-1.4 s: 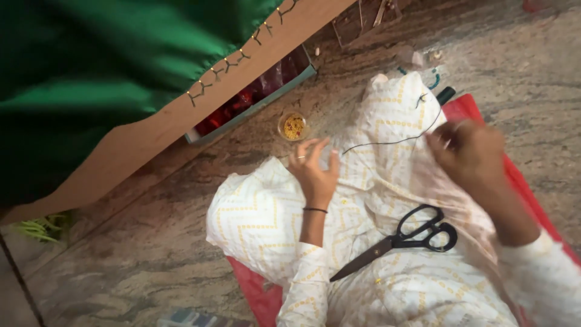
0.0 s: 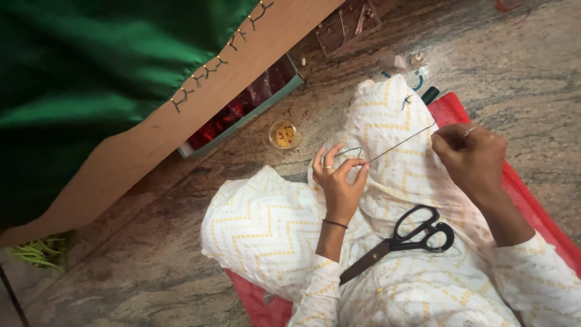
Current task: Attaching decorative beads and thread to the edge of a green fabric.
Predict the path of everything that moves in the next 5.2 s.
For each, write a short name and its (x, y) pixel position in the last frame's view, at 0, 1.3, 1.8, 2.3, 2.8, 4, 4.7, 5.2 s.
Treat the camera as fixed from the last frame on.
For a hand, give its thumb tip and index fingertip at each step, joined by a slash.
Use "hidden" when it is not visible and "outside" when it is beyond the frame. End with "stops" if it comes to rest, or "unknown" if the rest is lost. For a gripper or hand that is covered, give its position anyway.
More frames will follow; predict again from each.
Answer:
needle with dark green thread: (392, 148) (359, 175) (242, 196) (211, 214) (206, 214) (191, 152) (191, 151) (172, 147)
left hand: (367, 168)/(365, 166) (270, 135)/(256, 133) (222, 191)/(236, 179) (199, 215)/(211, 202) (190, 214)/(201, 204) (180, 154)/(189, 156) (173, 161)/(182, 160) (175, 161)/(181, 157)
right hand: (436, 137)/(441, 134) (395, 164)/(391, 157) (252, 209)/(240, 187) (221, 226)/(219, 215) (215, 225)/(214, 216) (201, 157)/(200, 152) (199, 159)/(196, 154) (202, 170)/(197, 164)

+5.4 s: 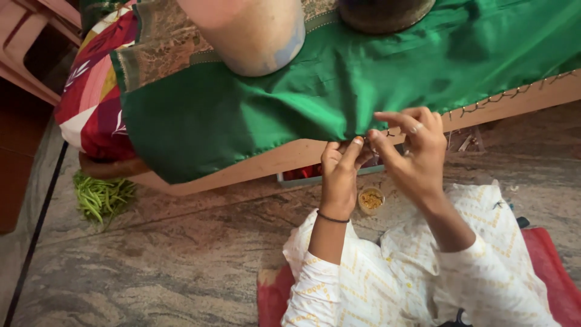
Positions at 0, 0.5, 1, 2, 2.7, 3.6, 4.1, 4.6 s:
needle with dark green thread: (364, 137) (372, 144) (376, 142) (383, 147) (388, 187) (380, 179) (382, 227) (367, 147)
left hand: (358, 138)/(361, 131) (364, 152)/(366, 150) (365, 152)/(371, 149) (368, 168)/(370, 163) (383, 220)/(378, 216) (368, 195)/(370, 192) (363, 148)/(365, 147) (353, 151)/(356, 155)
right hand: (376, 134)/(380, 117) (381, 153)/(382, 151) (446, 179)/(445, 178) (465, 179)/(461, 171) (401, 197)/(396, 193) (401, 225)/(397, 227) (393, 255)/(389, 251) (375, 155)/(373, 150)

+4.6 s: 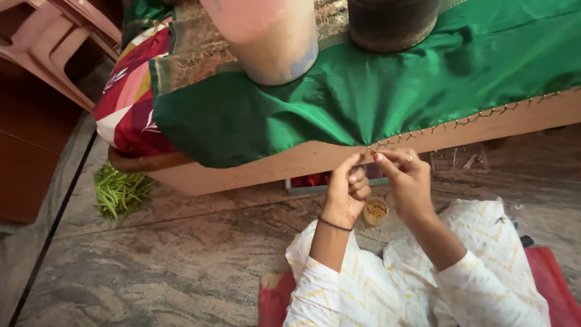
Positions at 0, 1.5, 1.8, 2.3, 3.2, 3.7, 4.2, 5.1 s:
needle with dark green thread: (369, 152) (372, 134) (368, 146) (363, 155) (364, 152) (372, 142) (378, 141) (364, 155)
left hand: (356, 155)/(359, 159) (367, 137)/(371, 138) (361, 150)/(363, 144) (353, 157)/(352, 162) (353, 128)/(368, 148) (368, 135)/(371, 141) (368, 140)/(367, 137) (351, 163)/(351, 162)
right hand: (377, 159)/(375, 155) (377, 135)/(380, 128) (374, 153)/(375, 149) (379, 152)/(376, 152) (378, 156)/(370, 153) (375, 147)/(378, 141) (392, 137)/(391, 132) (373, 160)/(374, 155)

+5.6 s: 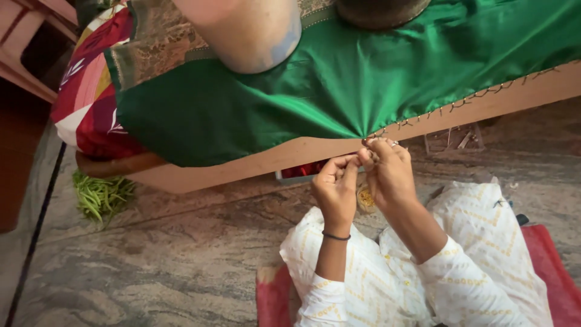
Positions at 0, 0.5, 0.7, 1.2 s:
needle with dark green thread: (362, 149) (376, 175) (365, 139) (363, 139)
large black scissors: outside outside outside (485, 289)
left hand: (355, 157)/(357, 158) (361, 151)/(357, 141) (359, 141)/(363, 140) (359, 140)/(361, 142)
right hand: (373, 139)/(372, 140) (405, 228)/(410, 232) outside/(471, 318) (508, 306)/(490, 288)

